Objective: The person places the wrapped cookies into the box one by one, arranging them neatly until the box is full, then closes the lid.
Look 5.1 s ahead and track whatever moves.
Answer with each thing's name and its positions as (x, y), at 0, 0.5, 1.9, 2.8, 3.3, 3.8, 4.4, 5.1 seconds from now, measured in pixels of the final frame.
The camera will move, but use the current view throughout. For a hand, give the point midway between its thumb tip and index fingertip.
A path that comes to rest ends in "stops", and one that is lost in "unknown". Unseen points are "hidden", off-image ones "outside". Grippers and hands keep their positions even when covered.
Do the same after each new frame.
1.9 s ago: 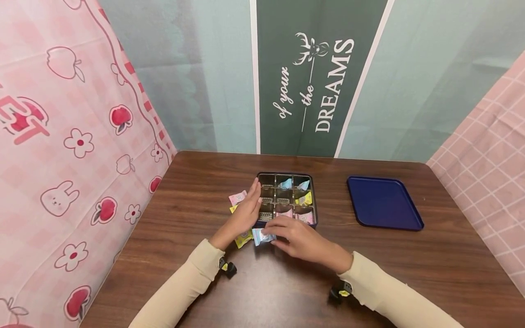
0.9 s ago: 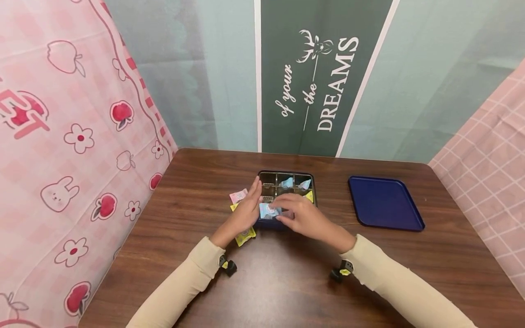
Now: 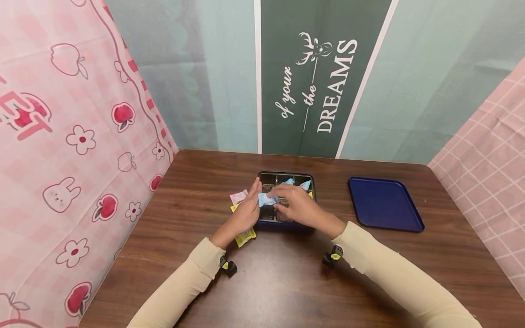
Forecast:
light blue wrapped cookie: (267, 200) (270, 193) (271, 183) stops
right hand: (275, 202) (277, 195) (277, 183) stops

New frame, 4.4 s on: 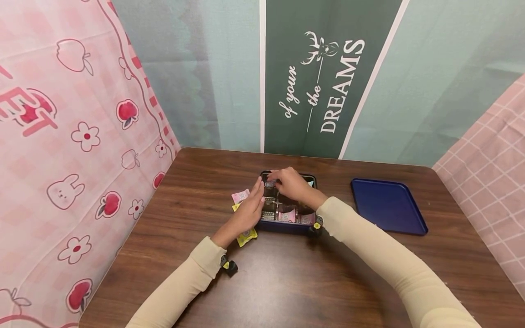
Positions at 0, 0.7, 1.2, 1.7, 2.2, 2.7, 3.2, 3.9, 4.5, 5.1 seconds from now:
right hand: (276, 182) (277, 183) (283, 183) (288, 188) (293, 192) (300, 192) (307, 195) (320, 194) stops

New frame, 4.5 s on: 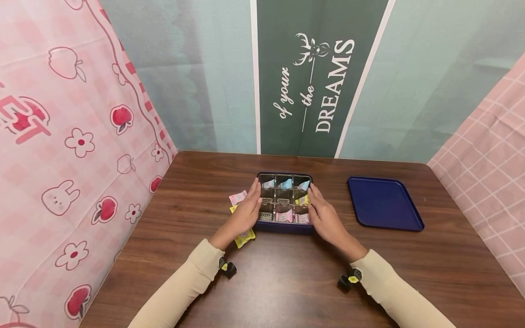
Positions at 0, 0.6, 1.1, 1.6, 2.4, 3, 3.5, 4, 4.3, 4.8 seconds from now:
left hand: (265, 192) (266, 192) (265, 192) (266, 191) (265, 192) (259, 197) (251, 211) (246, 230) (247, 236) (251, 238)

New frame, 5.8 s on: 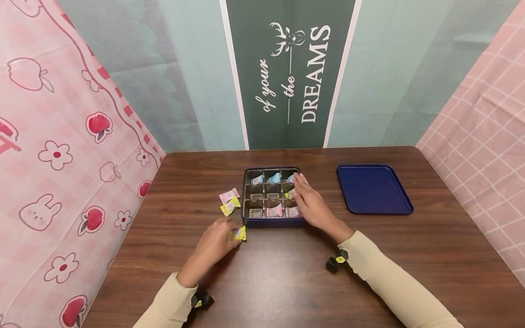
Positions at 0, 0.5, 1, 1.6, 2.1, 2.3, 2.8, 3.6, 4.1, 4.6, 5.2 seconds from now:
yellow wrapped cookie: (237, 234) (238, 232) (242, 229) (248, 218) (252, 206) (254, 201) (258, 195) (265, 189) (267, 188) (270, 188) (272, 188)
left hand: (245, 238) (246, 236) (250, 232) (256, 221) (261, 208) (263, 204) (267, 197) (274, 189) (276, 187) stops

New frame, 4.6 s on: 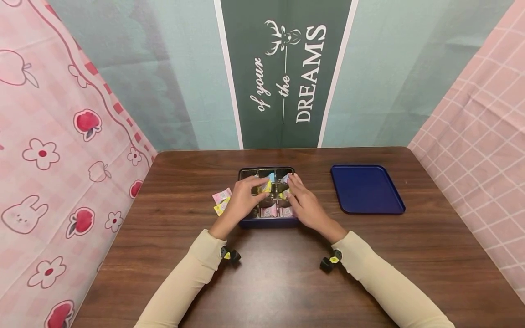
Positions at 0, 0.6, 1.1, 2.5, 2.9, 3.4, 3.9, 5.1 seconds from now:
left hand: (274, 187) (275, 187) (277, 190) (276, 189) (268, 188) (258, 189) (249, 191) (232, 200)

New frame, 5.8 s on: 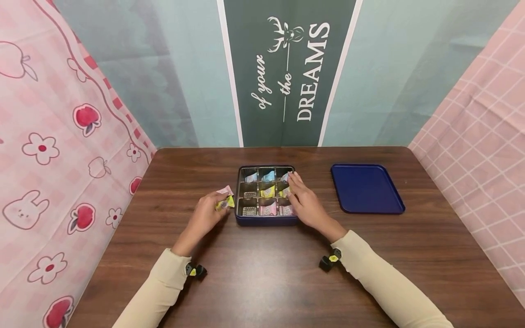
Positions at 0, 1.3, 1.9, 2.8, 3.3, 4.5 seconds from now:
yellow wrapped cookie: (225, 203) (226, 206) (226, 199) (233, 190) (240, 187) (249, 187)
left hand: (231, 203) (230, 208) (232, 197) (240, 190) (247, 187) (257, 187)

